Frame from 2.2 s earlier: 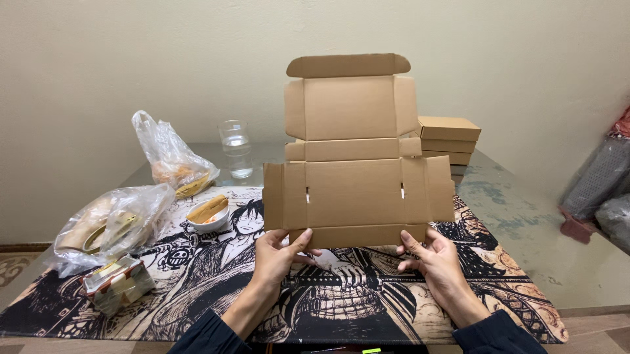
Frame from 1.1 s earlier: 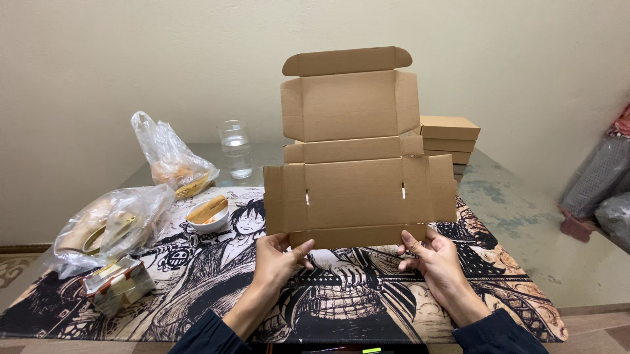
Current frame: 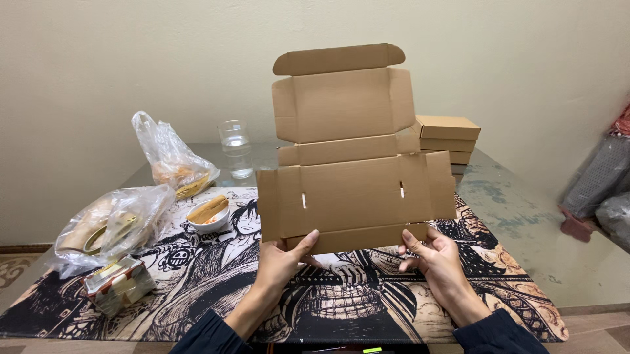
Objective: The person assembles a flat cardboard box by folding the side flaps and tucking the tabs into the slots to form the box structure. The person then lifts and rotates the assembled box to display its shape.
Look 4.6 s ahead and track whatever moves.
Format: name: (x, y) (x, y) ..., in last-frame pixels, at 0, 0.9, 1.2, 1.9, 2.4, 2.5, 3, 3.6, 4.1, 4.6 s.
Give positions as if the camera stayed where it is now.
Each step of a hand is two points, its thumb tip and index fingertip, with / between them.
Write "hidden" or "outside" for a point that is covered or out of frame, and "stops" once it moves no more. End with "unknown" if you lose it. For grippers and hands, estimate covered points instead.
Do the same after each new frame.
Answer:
flat brown cardboard box blank: (348, 156) (344, 158) (344, 161) (343, 160) (347, 164) (346, 167) (351, 162) (355, 165) (355, 165) (357, 170)
left hand: (317, 238)/(313, 234) (313, 240)/(308, 229) (314, 240)/(313, 237) (313, 239)/(313, 236) (312, 236)/(313, 237) (307, 230)/(308, 238) (308, 233)/(310, 232) (310, 235)/(313, 232) (311, 236)/(313, 231) (299, 228)/(300, 222)
right hand: (404, 239)/(409, 236) (402, 229)/(402, 228) (401, 231)/(403, 229) (400, 231)/(402, 230) (399, 233)/(408, 235) (401, 234)/(408, 235) (395, 234)/(398, 234) (388, 239)/(384, 242) (386, 240)/(387, 240) (390, 240)/(391, 243)

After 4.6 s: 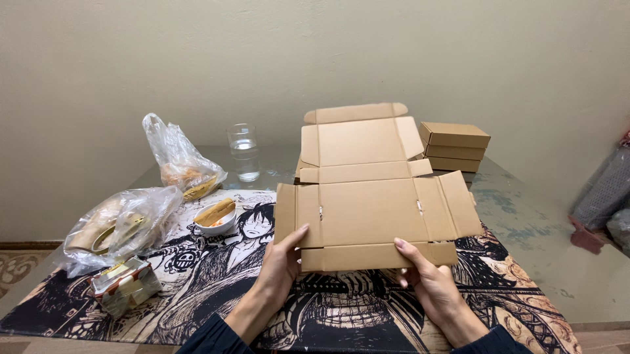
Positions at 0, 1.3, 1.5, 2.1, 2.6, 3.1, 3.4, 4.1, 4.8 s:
flat brown cardboard box blank: (365, 177) (373, 179) (360, 186) (341, 200) (330, 201) (330, 202) (326, 200) (323, 196) (322, 194)
left hand: (307, 234)/(307, 227) (329, 248)/(335, 261) (288, 227)/(306, 226) (305, 234)/(317, 232) (321, 244)/(321, 238) (325, 249)/(325, 243) (323, 245)/(317, 235) (328, 247)/(322, 243) (333, 252)/(325, 239)
right hand: (398, 249)/(398, 251) (399, 248)/(405, 257) (393, 254)/(399, 260) (407, 244)/(403, 239) (396, 249)/(389, 242) (395, 251)/(388, 243) (385, 258)/(379, 249) (391, 248)/(385, 240) (392, 247)/(389, 242)

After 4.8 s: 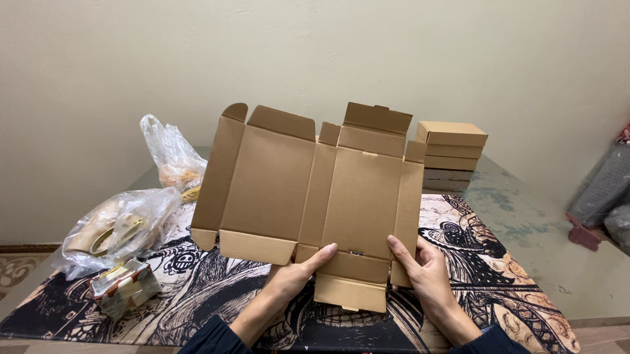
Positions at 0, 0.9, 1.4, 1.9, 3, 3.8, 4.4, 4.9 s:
flat brown cardboard box blank: (321, 195) (319, 195) (306, 192) (307, 193) (311, 203) (318, 203) stops
left hand: (333, 252)/(324, 240) (325, 244)/(314, 228) (317, 240)/(317, 237) (319, 242)/(320, 237) (337, 255)/(332, 238) (343, 259)/(346, 254) (337, 252)/(335, 246) (333, 252)/(338, 249)
right hand: (392, 247)/(388, 241) (388, 250)/(384, 239) (393, 247)/(392, 252) (396, 246)/(398, 252) (384, 256)/(380, 247) (377, 266)/(374, 254) (384, 256)/(382, 250) (383, 257)/(381, 248)

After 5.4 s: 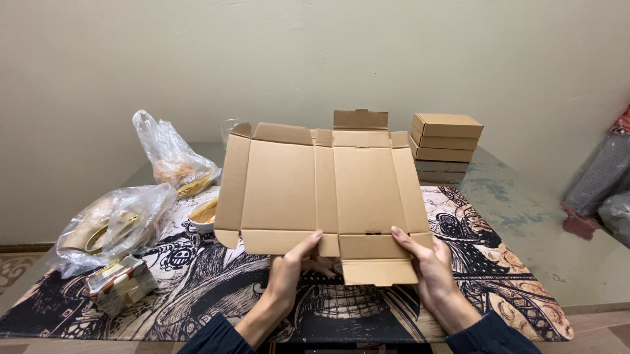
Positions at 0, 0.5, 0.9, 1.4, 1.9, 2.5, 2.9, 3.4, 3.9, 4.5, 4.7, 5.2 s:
flat brown cardboard box blank: (329, 190) (332, 186) (317, 181) (324, 189) (346, 175) (354, 177) (352, 179) (354, 169) (354, 186) stops
left hand: (322, 239)/(332, 250) (320, 234)/(336, 247) (305, 226)/(318, 238) (311, 231)/(322, 236) (318, 240)/(316, 230) (320, 237)/(323, 237) (318, 237)/(318, 237) (317, 236)/(322, 242) (317, 237)/(321, 246) (318, 237)/(319, 235) (317, 236)/(322, 239) (317, 238)/(319, 233)
right hand: (395, 238)/(400, 228) (399, 234)/(403, 224) (378, 247)/(377, 245) (404, 234)/(412, 229) (432, 225)/(435, 219) (436, 224)/(447, 230) (430, 225)/(432, 227) (420, 230)/(418, 228) stops

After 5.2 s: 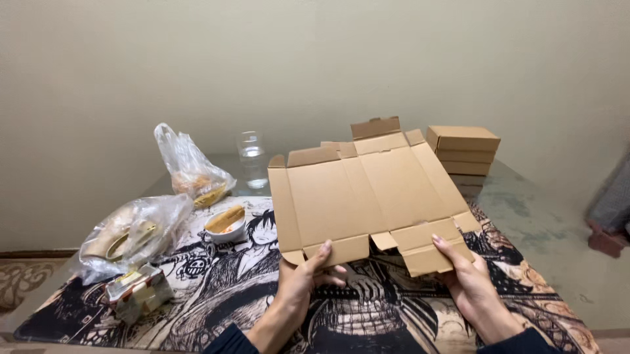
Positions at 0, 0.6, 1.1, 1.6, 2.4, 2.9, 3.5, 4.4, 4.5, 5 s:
flat brown cardboard box blank: (368, 195) (367, 193) (368, 186) (381, 189) (382, 193) (392, 199) (396, 203) (400, 200) (400, 200) (393, 203)
left hand: (331, 249)/(333, 244) (332, 248)/(331, 243) (331, 245)/(330, 240) (336, 257)/(333, 251) (355, 270)/(348, 253) (366, 277)/(358, 265) (364, 274)/(353, 262) (365, 270)/(357, 260) (361, 265)/(357, 261) (368, 285)/(358, 257)
right hand: (436, 244)/(437, 240) (437, 243)/(438, 240) (424, 249)/(426, 241) (434, 243)/(442, 248) (431, 242)/(427, 251) (424, 243)/(421, 243) (410, 252)/(402, 259) (404, 257)/(403, 251) (405, 257)/(405, 251) (414, 252)/(414, 247)

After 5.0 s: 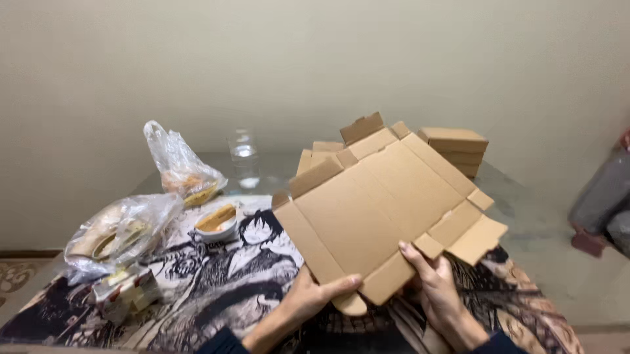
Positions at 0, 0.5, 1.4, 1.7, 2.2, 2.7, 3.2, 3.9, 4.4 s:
flat brown cardboard box blank: (384, 203) (396, 208) (372, 190) (355, 186) (347, 177) (355, 174) (353, 163) stops
left hand: (359, 284)/(349, 256) (339, 257)/(330, 280) (343, 263)/(333, 246) (353, 272)/(353, 275) (344, 259)/(342, 264) (332, 253)/(325, 252) (333, 251)/(332, 250) (334, 258)/(338, 255) (334, 259)/(335, 250)
right hand: (404, 251)/(404, 246) (383, 265)/(382, 270) (383, 269)/(376, 256) (393, 255)/(386, 249) (382, 264)/(377, 266) (404, 249)/(398, 252) (400, 253)/(398, 250) (418, 246)/(414, 244) (416, 246)/(416, 244)

